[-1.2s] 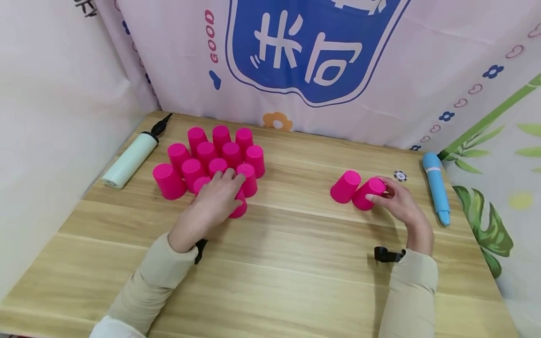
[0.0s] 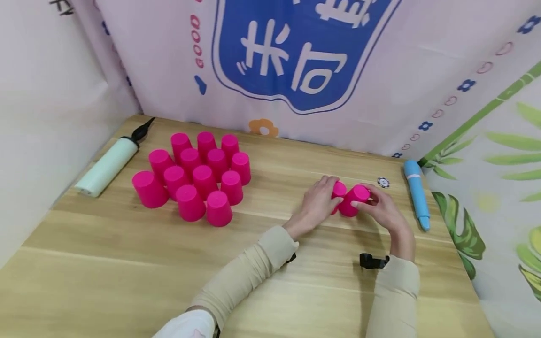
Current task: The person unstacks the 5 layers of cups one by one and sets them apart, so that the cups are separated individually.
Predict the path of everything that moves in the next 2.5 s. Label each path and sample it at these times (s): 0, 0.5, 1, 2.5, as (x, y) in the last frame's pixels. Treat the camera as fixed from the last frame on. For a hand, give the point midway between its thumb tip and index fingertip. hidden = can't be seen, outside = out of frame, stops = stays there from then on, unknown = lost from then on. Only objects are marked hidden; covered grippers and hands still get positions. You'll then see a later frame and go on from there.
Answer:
pink plastic cup: (338, 193) (291, 198) (143, 198) (161, 208)
pink plastic cup: (354, 200) (351, 201) (350, 200) (232, 211)
left hand: (333, 188) (288, 193) (133, 194) (151, 201)
right hand: (346, 193) (347, 195) (347, 193) (229, 206)

